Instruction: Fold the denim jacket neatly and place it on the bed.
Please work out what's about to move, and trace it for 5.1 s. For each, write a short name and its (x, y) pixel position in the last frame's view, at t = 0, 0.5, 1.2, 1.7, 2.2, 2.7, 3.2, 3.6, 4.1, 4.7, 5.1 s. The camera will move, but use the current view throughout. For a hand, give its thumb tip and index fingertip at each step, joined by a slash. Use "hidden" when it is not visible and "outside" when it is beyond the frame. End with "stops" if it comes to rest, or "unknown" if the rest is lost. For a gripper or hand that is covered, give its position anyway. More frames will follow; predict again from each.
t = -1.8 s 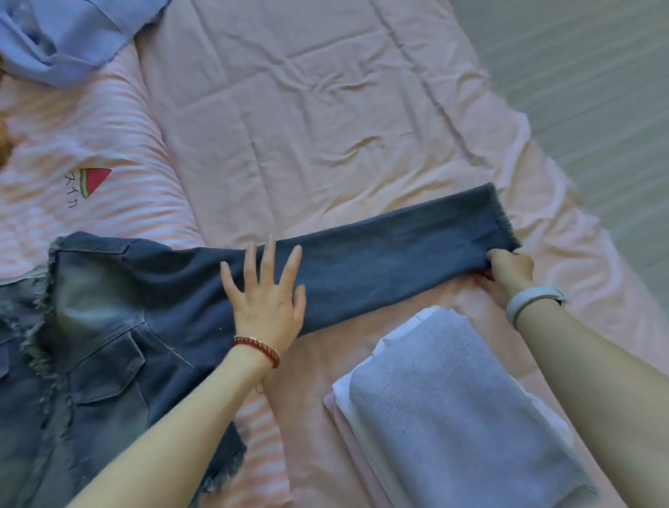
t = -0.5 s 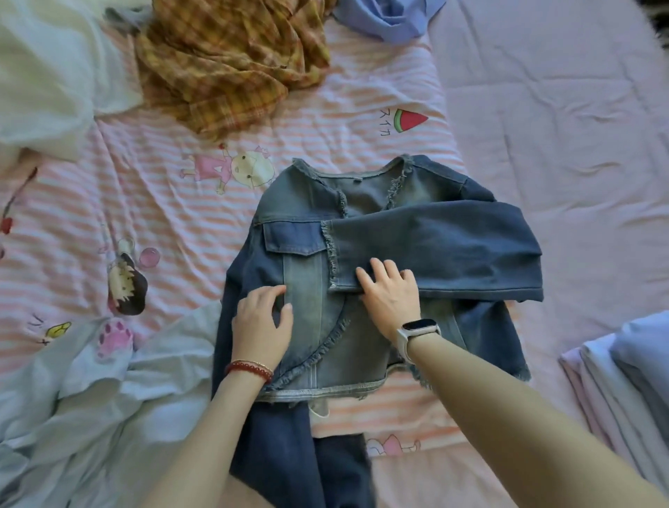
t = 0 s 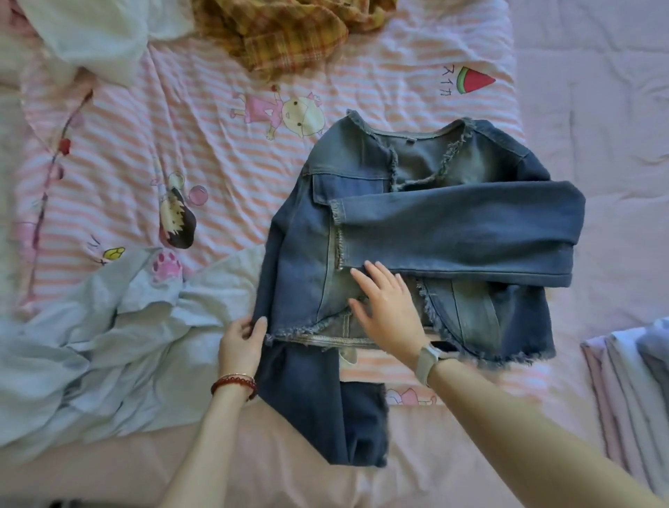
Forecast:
blue denim jacket: (408, 251) (406, 256) (403, 276) (349, 252) (329, 245) (340, 240) (354, 239) (330, 243) (361, 240) (368, 238) (369, 238)
left hand: (263, 319)/(260, 318) (202, 309)/(190, 306) (192, 421)/(193, 405) (115, 333)/(111, 321) (127, 332)/(131, 330) (148, 262)/(135, 261) (123, 261)/(130, 264) (84, 280)/(86, 295) (216, 201)/(228, 203) (222, 165)/(223, 175) (203, 226)/(194, 228)
right hand: (351, 296)/(352, 266) (284, 415)/(283, 377) (233, 343)/(237, 344) (187, 291)/(196, 267) (205, 304)/(210, 295) (291, 300)/(282, 245) (255, 304)/(262, 261) (218, 249)/(231, 220) (341, 149)/(357, 148) (379, 155)/(388, 143) (294, 233)/(300, 208)

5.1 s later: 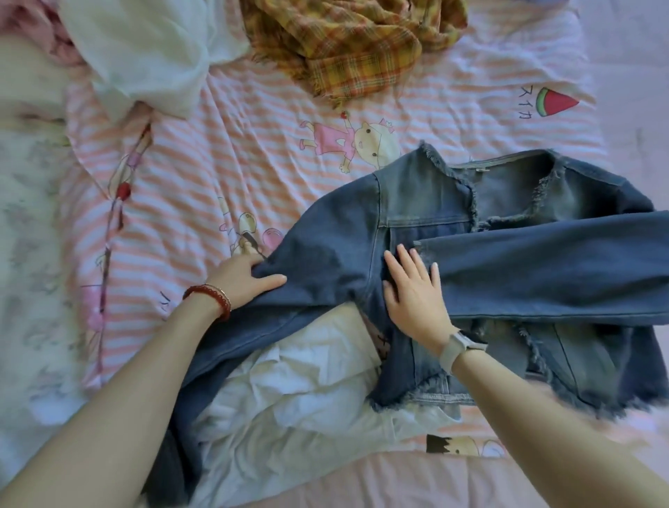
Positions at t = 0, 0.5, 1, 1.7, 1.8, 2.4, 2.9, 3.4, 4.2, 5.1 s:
blue denim jacket: (481, 285) (452, 292) (429, 333) (481, 314) (484, 312) (466, 317) (436, 338) (491, 349) (565, 298) (523, 274)
left hand: (285, 274)/(272, 276) (173, 377)/(163, 374) (126, 416)/(117, 437) (234, 379)/(229, 354) (245, 366)/(243, 351) (138, 424)/(137, 415) (23, 417)/(13, 428) (243, 409)/(243, 401) (514, 222)/(505, 232) (402, 330)/(400, 326)
right hand: (386, 278)/(387, 249) (233, 353)/(247, 359) (223, 383)/(230, 364) (303, 427)/(301, 431) (300, 427)/(296, 428) (240, 407)/(254, 358) (145, 424)/(156, 392) (269, 413)/(269, 409) outside (544, 338)/(541, 310)

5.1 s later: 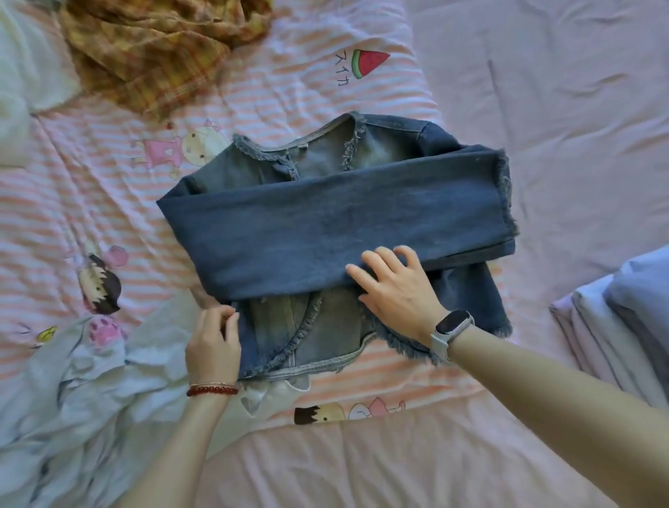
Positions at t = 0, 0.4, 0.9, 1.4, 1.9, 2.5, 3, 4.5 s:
blue denim jacket: (340, 239) (336, 241) (330, 246) (338, 249) (341, 254) (342, 248) (335, 240) (334, 250)
left hand: (228, 315)/(226, 312) (190, 337)/(190, 331) (287, 284)/(267, 252) (303, 183)/(302, 190) (309, 210)/(305, 208) (298, 198)/(293, 202) (272, 201)/(272, 203) (256, 253)/(238, 225)
right hand: (369, 296)/(360, 270) (381, 277)/(370, 265) (427, 251)/(426, 230) (529, 182)/(528, 187) (528, 208)/(532, 207) (392, 194)/(399, 187) (390, 171)/(394, 179) (434, 191)/(438, 165)

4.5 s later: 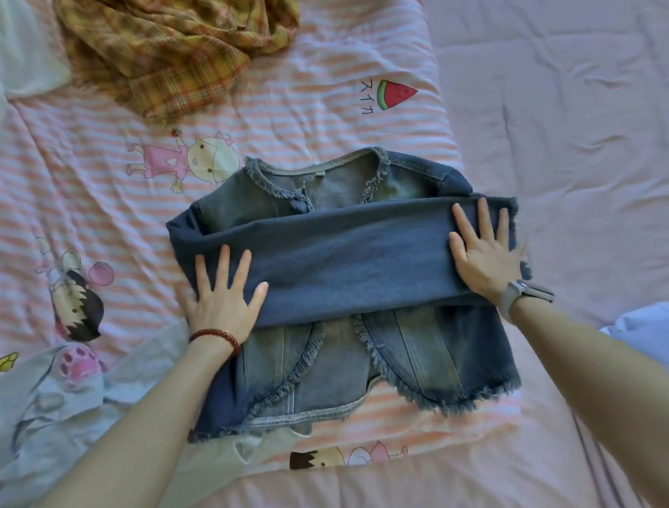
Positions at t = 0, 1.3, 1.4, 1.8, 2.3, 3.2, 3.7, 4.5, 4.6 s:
blue denim jacket: (345, 285) (314, 305) (288, 311) (263, 299) (266, 302) (262, 310) (256, 304) (253, 302) (259, 301)
left hand: (261, 282)/(243, 249) (235, 296)/(237, 279) (179, 302)/(200, 293) (190, 315)/(195, 310) (197, 335)/(179, 344) (197, 290)/(166, 279) (192, 303)/(167, 285) (165, 297)/(148, 291) (175, 272)/(159, 270)
right hand: (452, 234)/(455, 207) (358, 251)/(376, 202) (244, 284)/(258, 222) (263, 355)/(270, 302) (272, 390)/(256, 380) (222, 224)/(213, 197) (173, 223)/(168, 204) (194, 197)/(184, 186) (219, 199)/(221, 185)

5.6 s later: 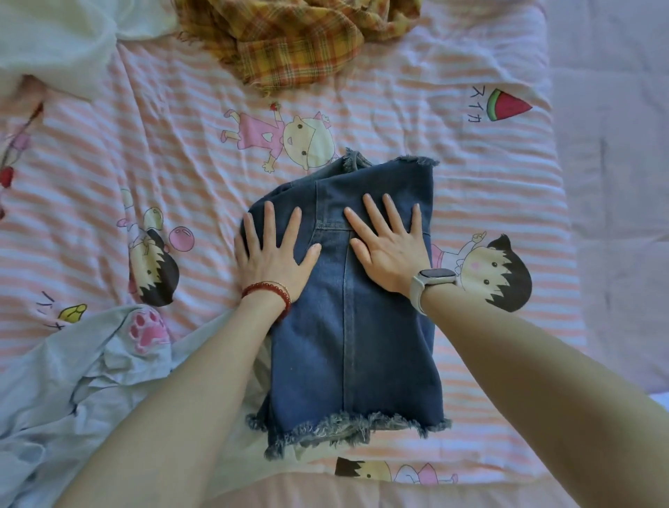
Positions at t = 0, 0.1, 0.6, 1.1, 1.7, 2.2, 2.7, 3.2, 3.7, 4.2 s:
blue denim jacket: (347, 299) (347, 299) (345, 296) (350, 303) (348, 300) (344, 298) (334, 305) (338, 307) (341, 312) (344, 310)
left hand: (315, 246)/(291, 207) (316, 244)/(292, 206) (316, 334)/(282, 287) (274, 283)/(225, 265) (325, 197)/(296, 165) (313, 195)/(299, 197) (279, 196)/(271, 204) (290, 198)/(286, 203) (298, 198)/(298, 191) (305, 177)/(295, 162)
right hand: (353, 236)/(347, 204) (361, 236)/(358, 204) (393, 374)/(401, 331) (428, 297)/(430, 280) (398, 172)/(402, 164) (397, 152)/(402, 155) (352, 173)/(358, 138) (353, 206)/(346, 168) (377, 227)/(382, 181) (400, 163)/(398, 152)

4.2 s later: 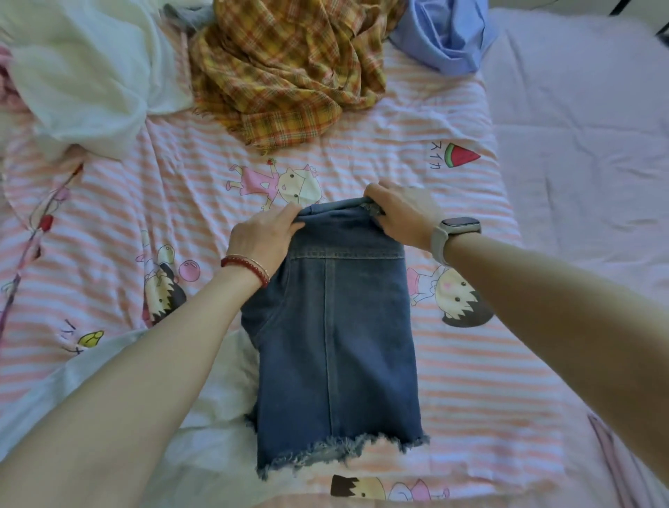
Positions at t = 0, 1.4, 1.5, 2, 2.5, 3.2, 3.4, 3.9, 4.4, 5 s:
blue denim jacket: (332, 325) (338, 403) (337, 397) (328, 367) (334, 366) (339, 366) (342, 367) (333, 365) (337, 372) (326, 371)
left hand: (296, 214)/(288, 203) (325, 413)/(314, 370) (328, 402)/(316, 357) (323, 356)/(320, 317) (324, 353)/(304, 307) (266, 314)/(266, 312) (293, 308)/(289, 327) (274, 294)/(272, 305) (263, 310)/(262, 324) (269, 330)/(238, 310)
right hand: (372, 201)/(371, 193) (395, 371)/(416, 352) (394, 362)/(407, 346) (385, 320)/(399, 308) (358, 344)/(355, 311) (357, 347)/(360, 316) (357, 348)/(358, 315) (348, 345)/(349, 312) (355, 352)/(356, 317) (367, 348)/(393, 310)

